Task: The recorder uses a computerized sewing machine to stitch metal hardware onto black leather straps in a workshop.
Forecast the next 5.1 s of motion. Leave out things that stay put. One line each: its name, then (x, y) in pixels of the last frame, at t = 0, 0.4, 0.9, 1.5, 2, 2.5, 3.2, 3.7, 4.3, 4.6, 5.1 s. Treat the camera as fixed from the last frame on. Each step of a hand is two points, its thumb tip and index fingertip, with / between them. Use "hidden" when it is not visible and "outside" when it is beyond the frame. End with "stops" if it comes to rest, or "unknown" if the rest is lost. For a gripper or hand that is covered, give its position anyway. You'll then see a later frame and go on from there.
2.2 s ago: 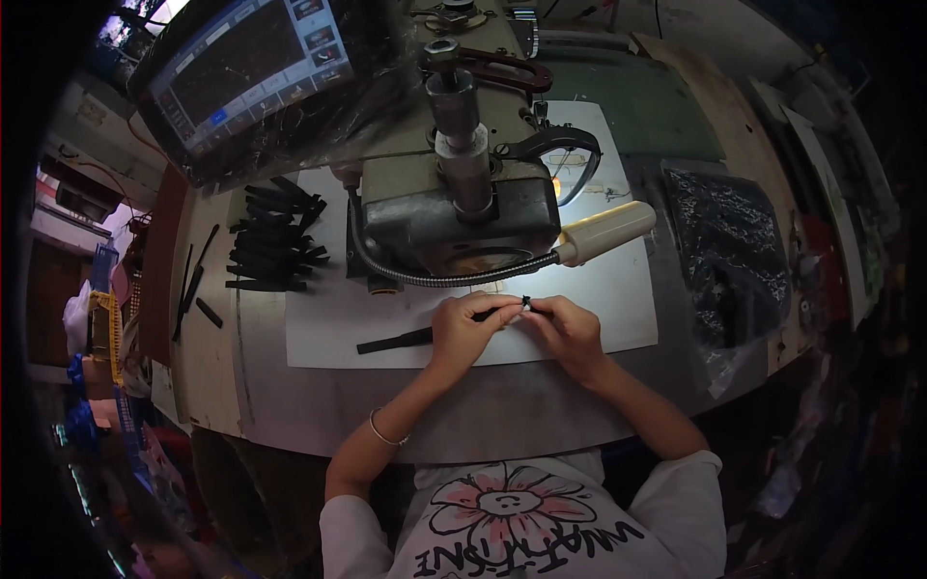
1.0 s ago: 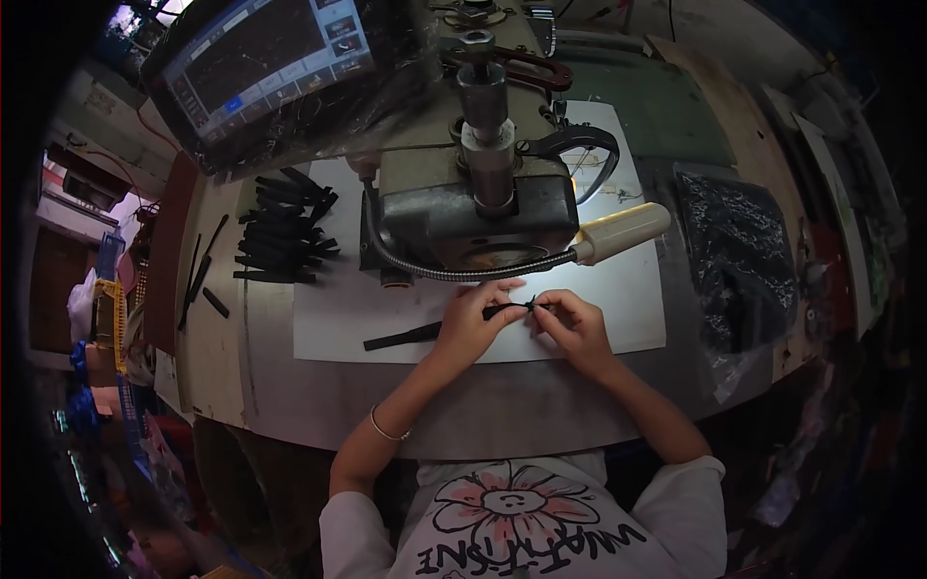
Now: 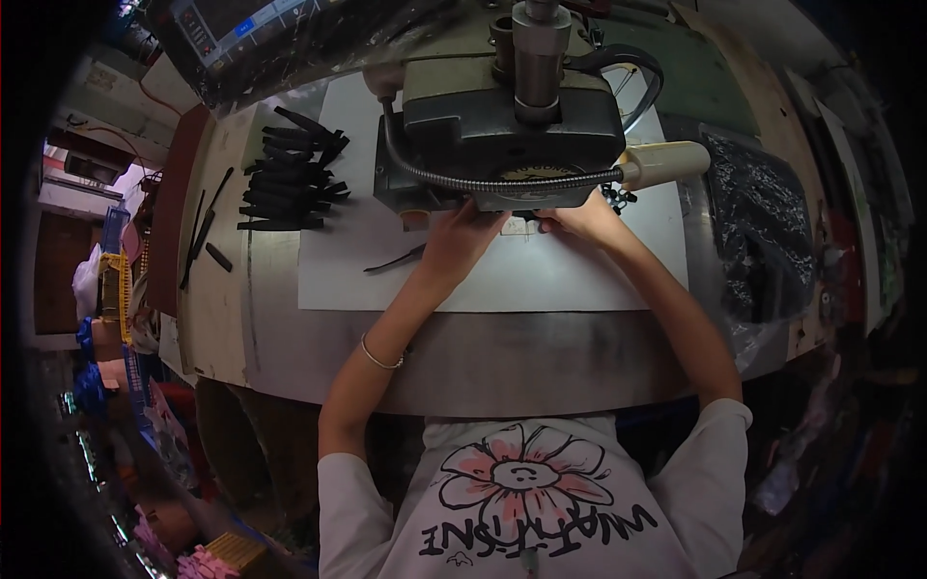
black leather strap: (424, 250) (428, 248) (438, 224) (438, 222) (441, 226) (448, 222) (446, 221) (442, 216) (435, 234) (442, 246) (408, 289)
small dark metal ring: (537, 217) (535, 217) hidden hidden hidden hidden hidden hidden hidden hidden (349, 323)
left hand: (499, 222)/(508, 209) (500, 226)/(514, 210) (501, 232)/(515, 216) (495, 235)/(516, 218) (492, 236)/(516, 217) (491, 249)/(523, 222) (487, 259)/(524, 227) (481, 253)/(520, 222) (470, 239)/(503, 249) (478, 301)/(499, 313) (344, 326)/(354, 331)
right hand: (535, 209)/(538, 200) (533, 209)/(540, 216) (540, 215)/(544, 190) (540, 217)/(539, 193) (538, 212)/(539, 189) (541, 216)/(549, 213) (540, 213)/(543, 202) (539, 212)/(545, 204) (509, 270)/(520, 256) (474, 267)/(474, 257) (440, 251)/(448, 243)

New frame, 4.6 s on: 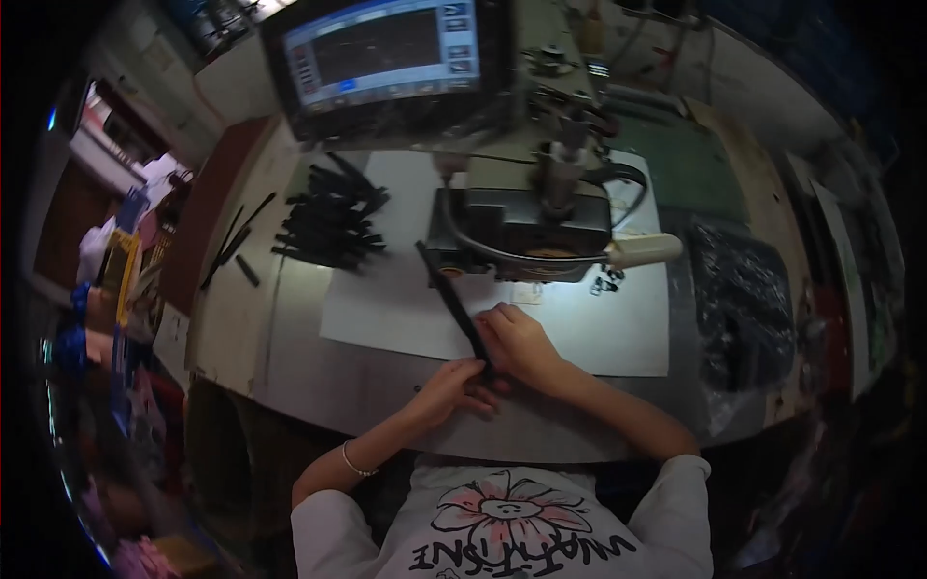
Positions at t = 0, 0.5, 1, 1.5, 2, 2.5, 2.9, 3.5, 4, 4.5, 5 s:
black leather strap: (455, 307) (418, 341) (477, 327) (483, 324) (472, 323) (469, 325) (466, 326) (464, 324) (448, 303) (458, 290) (459, 291)
small dark metal ring: hidden (360, 362) (394, 308) (398, 306) (397, 307) (396, 311) (393, 311) (393, 308) (389, 312) (388, 298) (388, 298)
small dark metal ring: hidden hidden hidden (575, 331) (573, 337) (566, 330) (552, 331) (545, 340) (542, 296) hidden hidden
left hand: (481, 359)/(497, 372) (356, 364)/(363, 370) (408, 307)/(383, 296) (564, 328)/(562, 327) (549, 336)/(545, 326) (545, 333)/(540, 327) (541, 335)/(536, 330) (537, 349)/(538, 336) (512, 307)/(515, 287) (506, 301)/(521, 288) (504, 309)/(525, 291)
right hand: (481, 328)/(482, 320) (452, 311)/(459, 305) (610, 297)/(616, 286) (579, 330)/(571, 335) (577, 342)/(577, 342) (566, 340)/(572, 339) (552, 342)/(558, 342) (553, 347)/(553, 339) (542, 290)/(547, 294) (539, 279)/(546, 266) (543, 289)/(547, 277)

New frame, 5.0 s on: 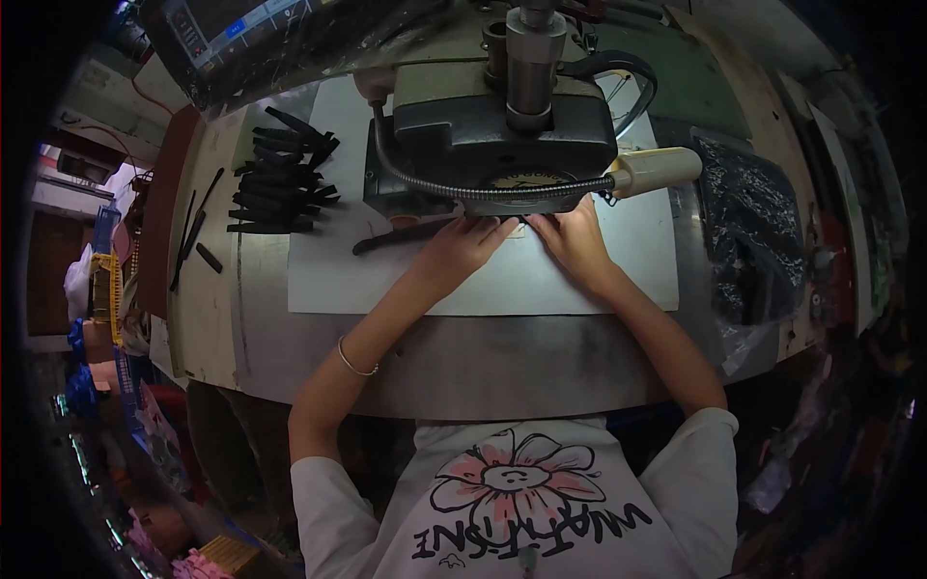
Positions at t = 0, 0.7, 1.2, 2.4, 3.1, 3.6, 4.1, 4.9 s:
black leather strap: (433, 229) (434, 229) (430, 229) (423, 238) (451, 275) (430, 285) (436, 297) (436, 297)
black leather strap: hidden hidden hidden hidden hidden (303, 243) (302, 251) (453, 262)
small dark metal ring: (355, 250) (355, 240) (352, 225) (356, 226) (346, 273) stops
small dark metal ring: hidden hidden hidden (523, 244) (538, 289) (490, 298) (542, 320) (542, 320)
left hand: (487, 243)/(510, 221) (483, 258)/(514, 224) (479, 261)/(512, 228) (502, 253)/(499, 241) (272, 230)/(267, 224) (311, 246)/(311, 232) (310, 255)/(306, 247) (502, 265)/(494, 255)
right hand: (530, 216)/(534, 202) (532, 218)/(538, 214) (533, 222)/(542, 216) (532, 241)/(528, 242) (524, 294)/(517, 272) (509, 303)/(489, 293) (593, 239)/(594, 233) (578, 255)/(580, 253)

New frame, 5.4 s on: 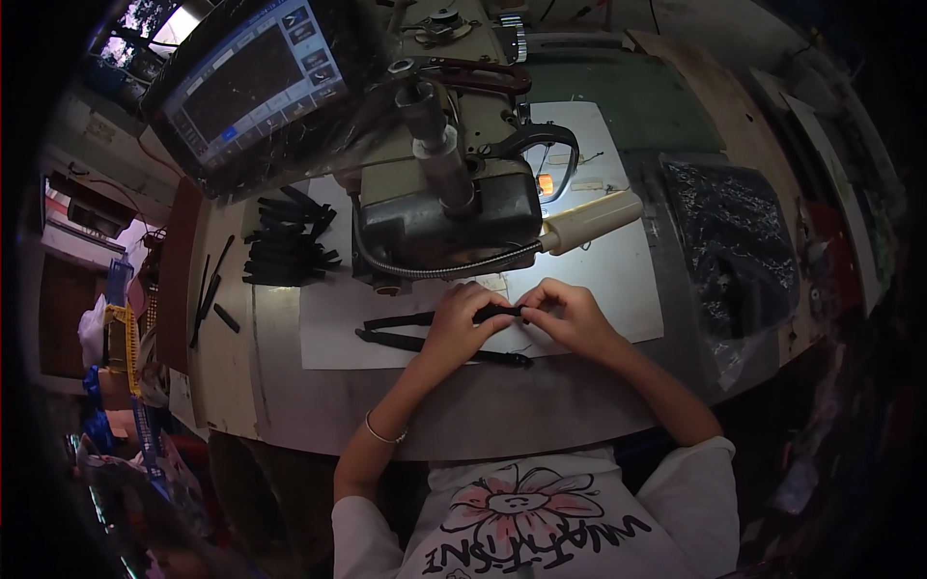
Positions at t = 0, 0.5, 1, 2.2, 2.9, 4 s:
black leather strap: (432, 318) (437, 317) (435, 319) (433, 316) (430, 312) (421, 289)
small dark metal ring: (520, 310) (538, 300) (526, 308) (521, 327) (516, 313) (507, 269)
left hand: (510, 325)/(502, 306) (517, 307)/(510, 301) (516, 313)/(510, 311) (510, 339)/(505, 325) (508, 322)/(503, 311) (476, 283)/(494, 271)
right hand: (526, 312)/(531, 306) (541, 306)/(545, 307) (532, 317)/(537, 312) (529, 328)/(523, 321) (522, 316)/(524, 312) (514, 268)/(522, 248)

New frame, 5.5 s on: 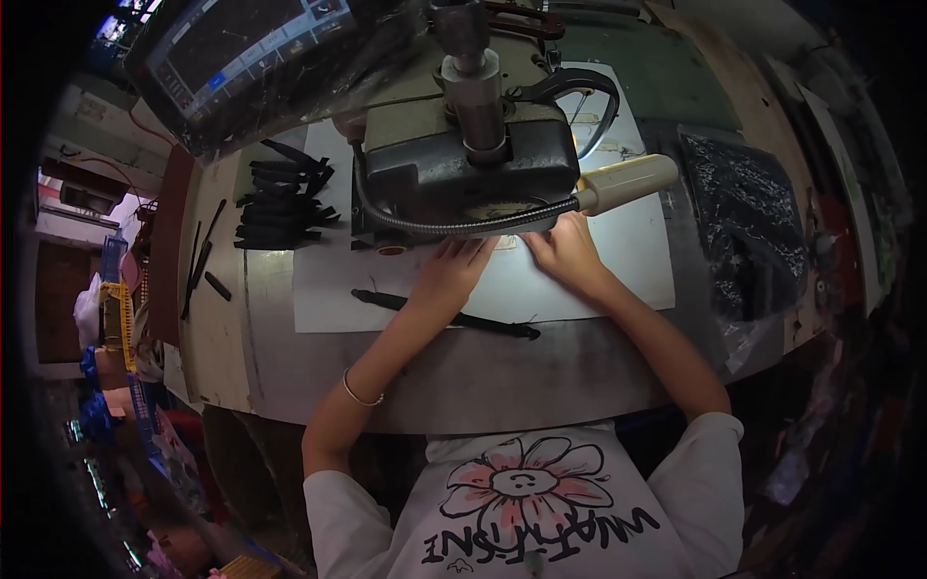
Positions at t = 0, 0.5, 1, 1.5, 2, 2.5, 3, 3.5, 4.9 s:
black leather strap: (432, 242) (429, 235) (440, 239) (411, 263) (388, 333) (439, 286) (453, 286) (450, 283) (412, 284)
small dark metal ring: hidden hidden (526, 232) (431, 306) (350, 371) (369, 287) (372, 273) (369, 272) hidden
small dark metal ring: hidden hidden hidden hidden hidden hidden hidden (523, 289) (503, 273)
left hand: (471, 264)/(494, 231) (479, 261)/(494, 229) (487, 286)/(500, 247) (470, 307)/(496, 312) (354, 380)/(359, 379) (517, 292)/(508, 280) (516, 291)/(513, 278) (514, 282)/(515, 300) (483, 271)/(479, 269)
right hand: (523, 234)/(528, 228) (525, 230)/(530, 223) (531, 236)/(539, 222) (442, 300)/(438, 282) (419, 304)/(426, 292) (527, 282)/(527, 275) (591, 191)/(603, 196) (529, 308)/(533, 305) (509, 286)/(519, 281)

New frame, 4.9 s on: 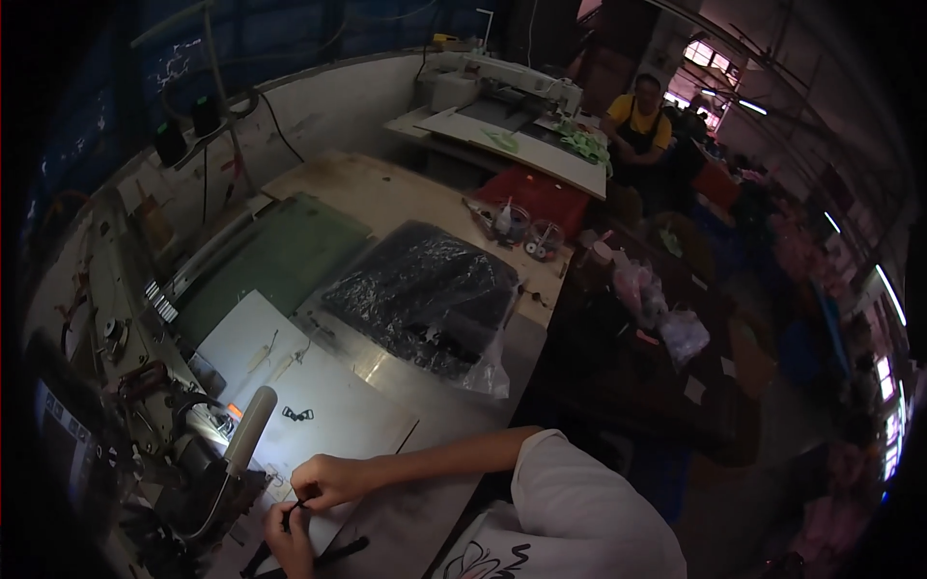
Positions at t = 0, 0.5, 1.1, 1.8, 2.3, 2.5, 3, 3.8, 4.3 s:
black leather strap: (265, 551) (264, 544) (263, 545) (269, 546) (270, 547) (270, 547) (272, 547) (273, 549) (266, 531)
small dark metal ring: (300, 502) (280, 500) (289, 497) (300, 493) (302, 493) (302, 493) (316, 506) (318, 511) (293, 466)
left hand: (295, 509)/(294, 509) (277, 503)/(281, 505) (293, 504)/(288, 501) (306, 504)/(301, 505) (303, 504)/(297, 505) (303, 506)/(296, 506) (318, 517)/(304, 498) (322, 520)/(306, 513) (288, 501)/(283, 491)
right hand: (312, 507)/(313, 499) (289, 500)/(292, 495) (302, 480)/(305, 480) (312, 497)/(309, 492) (314, 499)/(308, 493) (314, 498)/(308, 492) (324, 503)/(315, 500) (326, 509)/(318, 503) (290, 464)/(298, 457)

